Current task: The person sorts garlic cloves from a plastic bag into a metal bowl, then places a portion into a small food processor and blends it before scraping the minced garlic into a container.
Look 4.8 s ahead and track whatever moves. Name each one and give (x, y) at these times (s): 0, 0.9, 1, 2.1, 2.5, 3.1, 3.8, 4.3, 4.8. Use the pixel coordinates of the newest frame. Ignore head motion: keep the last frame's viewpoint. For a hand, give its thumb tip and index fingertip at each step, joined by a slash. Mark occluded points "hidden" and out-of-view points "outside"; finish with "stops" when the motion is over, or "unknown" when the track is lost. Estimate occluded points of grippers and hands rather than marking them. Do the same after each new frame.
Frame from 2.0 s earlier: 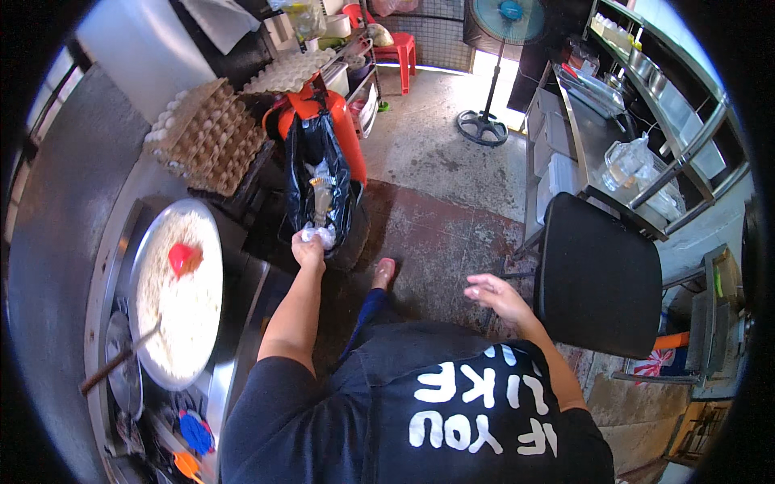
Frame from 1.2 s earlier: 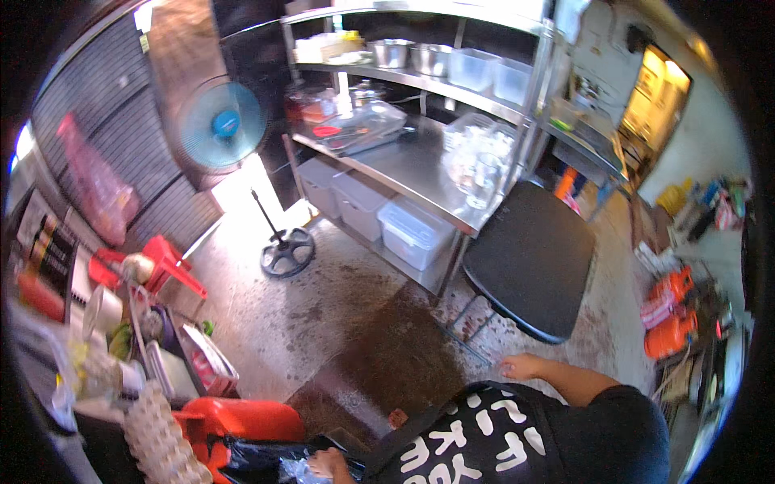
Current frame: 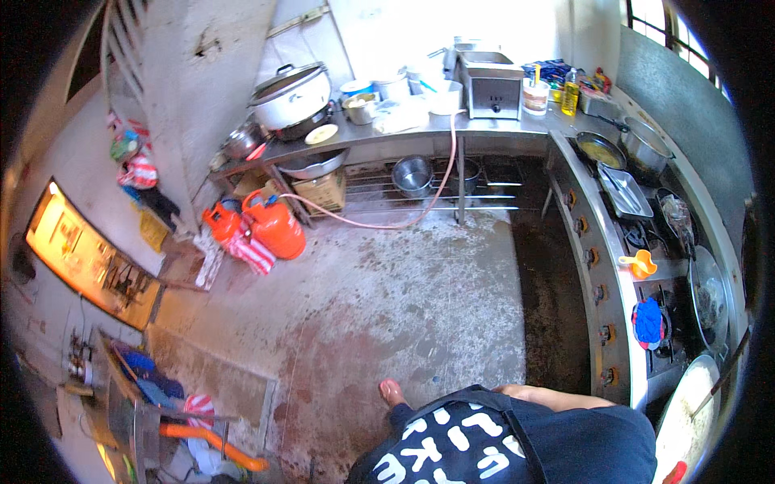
round translucent chopper lid: (321, 134) (321, 134) (321, 134) (322, 134) (356, 92) (365, 108) stops
black and silver chopper motor: hidden (348, 101) (348, 101) (348, 101) (348, 101) (348, 101) (348, 101) (352, 105) (349, 80)
left hand: (359, 425)/(359, 429) (343, 211)/(347, 214) (340, 205)/(343, 209) (312, 131)/(313, 134) (361, 105)/(355, 99) (363, 103)/(358, 99) (358, 101)/(356, 99) (360, 112)/(347, 107) (357, 88)/(347, 84)
right hand: (487, 404)/(486, 401) (438, 183)/(439, 187) (428, 155)/(428, 165) (393, 84)/(386, 91) (385, 89)/(384, 95) (378, 103)/(380, 108) (376, 105)/(381, 107) (385, 101)/(388, 107) (382, 107)/(384, 111)

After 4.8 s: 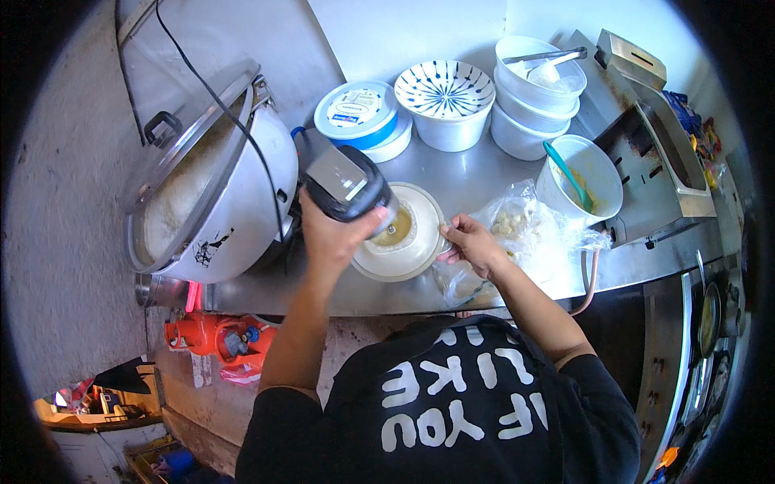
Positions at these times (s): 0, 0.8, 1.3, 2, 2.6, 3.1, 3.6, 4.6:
black and silver chopper motor: (349, 186) (389, 217) (381, 219) (381, 219) (380, 205) (382, 213) (380, 212) (380, 202)
left hand: (385, 213)/(338, 174) (377, 252)/(344, 192) (352, 349)/(349, 351) (350, 380)/(351, 378) (364, 196)/(350, 174) (377, 208)/(369, 186) (376, 208)/(357, 190) (411, 214)/(347, 195)
right hand: (442, 225)/(445, 230) (454, 261)/(464, 245) (489, 373)/(491, 377) (476, 365)/(481, 355) (392, 178)/(391, 168) (384, 197)/(385, 179) (395, 202)/(392, 174) (400, 267)/(428, 200)

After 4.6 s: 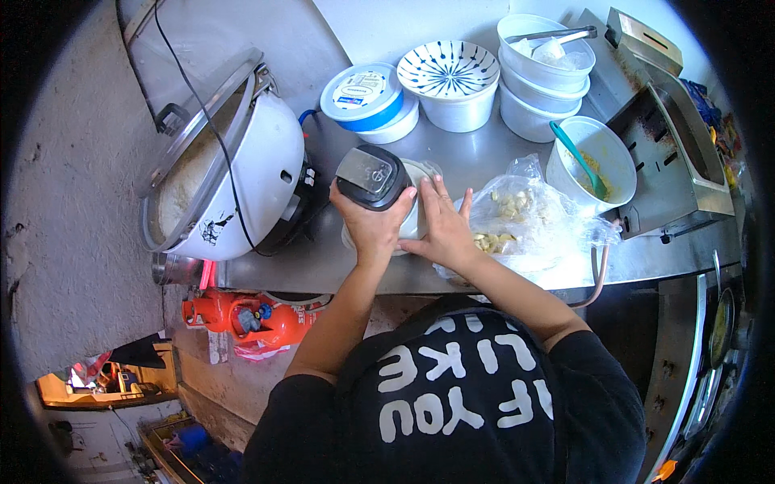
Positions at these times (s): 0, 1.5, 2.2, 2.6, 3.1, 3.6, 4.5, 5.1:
left hand: (409, 192)/(346, 173) (373, 166)/(360, 151) (386, 160)/(365, 149) (380, 166)/(361, 157) (369, 171)/(354, 155) (349, 157)/(362, 148) (355, 148)/(364, 138) (372, 166)/(355, 149)
right hand: (400, 245)/(429, 179) (377, 155)/(373, 141) (394, 145)/(383, 135) (388, 153)/(393, 135) (373, 161)/(377, 137) (361, 151)/(363, 130) (365, 135)/(368, 130) (375, 153)/(385, 139)

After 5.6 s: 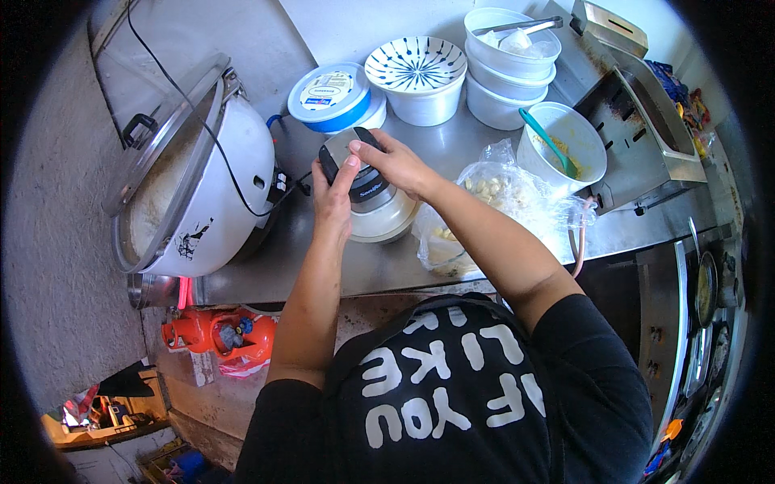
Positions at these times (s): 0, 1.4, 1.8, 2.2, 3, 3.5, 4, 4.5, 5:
round translucent chopper lid: (381, 214) (381, 214) (381, 214) (381, 214) (381, 214) (381, 214) (349, 220) (342, 207) (358, 219)
metal chopper bowl of garlic: (384, 221) (384, 221) (384, 221) (384, 221) (384, 221) (384, 221) (367, 213) (368, 206) (376, 216)
black and silver chopper motor: (357, 169) (360, 167) (359, 167) (358, 168) (360, 169) (362, 163) (301, 227) (278, 228) (308, 206)
left hand: (353, 157)/(339, 149) (358, 156)/(339, 144) (357, 157)/(341, 146) (357, 157)/(341, 147) (357, 157)/(340, 147) (394, 185)/(333, 150) (326, 243)/(278, 226) (330, 258)/(266, 211) (343, 228)/(268, 197)
right hand: (353, 145)/(358, 144) (359, 141)/(357, 143) (358, 143)/(358, 146) (356, 144)/(358, 145) (359, 144)/(359, 147) (360, 142)/(360, 143) (381, 169)/(371, 190) (398, 132)/(375, 146) (397, 177)/(375, 189)

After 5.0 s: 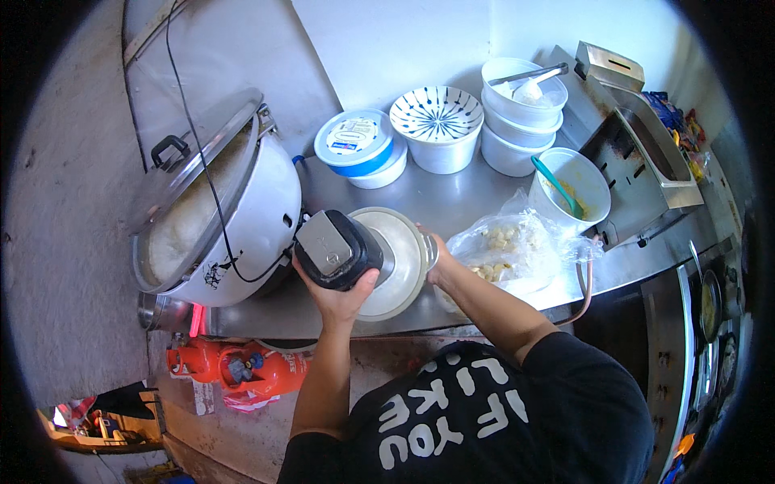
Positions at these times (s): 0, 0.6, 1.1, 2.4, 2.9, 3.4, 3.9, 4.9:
round translucent chopper lid: (383, 263) (386, 278) (386, 278) (386, 278) (386, 278) (380, 273) (321, 259) (384, 276)
metal chopper bowl of garlic: (400, 260) (388, 283) (388, 283) (388, 283) (388, 283) (387, 274) (337, 259) (394, 275)
black and silver chopper motor: (339, 249) (362, 237) (360, 238) (363, 238) (361, 238) (359, 249) (302, 335) (348, 259)
left hand: (371, 271)/(300, 238) (358, 230)/(345, 214) (357, 230)/(345, 216) (356, 228)/(343, 211) (360, 229)/(344, 215) (388, 273)/(330, 245) (337, 346)/(250, 315) (381, 277)/(324, 249)
right hand: (416, 224)/(394, 235) (348, 216)/(349, 206) (348, 216)/(347, 210) (347, 213)/(349, 210) (348, 215)/(349, 211) (400, 189)/(401, 201) (384, 175)/(366, 194) (422, 225)/(398, 237)

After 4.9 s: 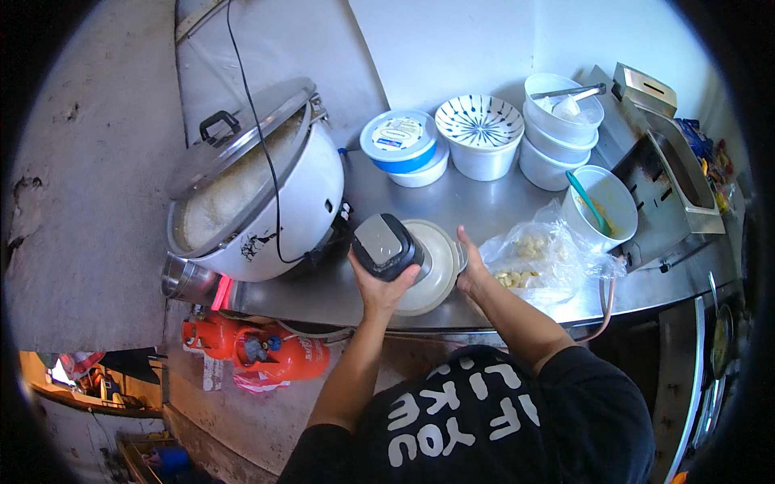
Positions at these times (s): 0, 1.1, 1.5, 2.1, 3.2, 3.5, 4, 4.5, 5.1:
round translucent chopper lid: (419, 266) (466, 262) (466, 262) (466, 262) (413, 261) (404, 272) (406, 279) (386, 199) (409, 202)
metal chopper bowl of garlic: (430, 266) (481, 263) (481, 263) (481, 263) (416, 261) (424, 267) (425, 264) (433, 270) (410, 266)
black and silver chopper motor: (386, 247) (410, 238) (412, 235) (412, 233) (346, 268) (348, 257) (360, 265) stops
clear plastic bag of garlic cloves: (533, 260) (533, 260) (533, 260) (519, 255) (488, 205) stops
left hand: (415, 268)/(364, 235) (411, 232)/(396, 211) (410, 231)/(393, 210) (431, 256)/(391, 200) (367, 275)/(323, 261) (362, 274)/(321, 259) (425, 275)/(425, 267) (368, 182)/(372, 182) (373, 208)/(376, 205)
right hand: (458, 226)/(433, 236) (407, 219)/(407, 214) (430, 234)/(437, 214) (507, 284)/(545, 250) (463, 229)/(463, 227) (479, 261)/(479, 265) (470, 276)/(468, 286) (481, 289)/(476, 298) (578, 241)/(592, 230)

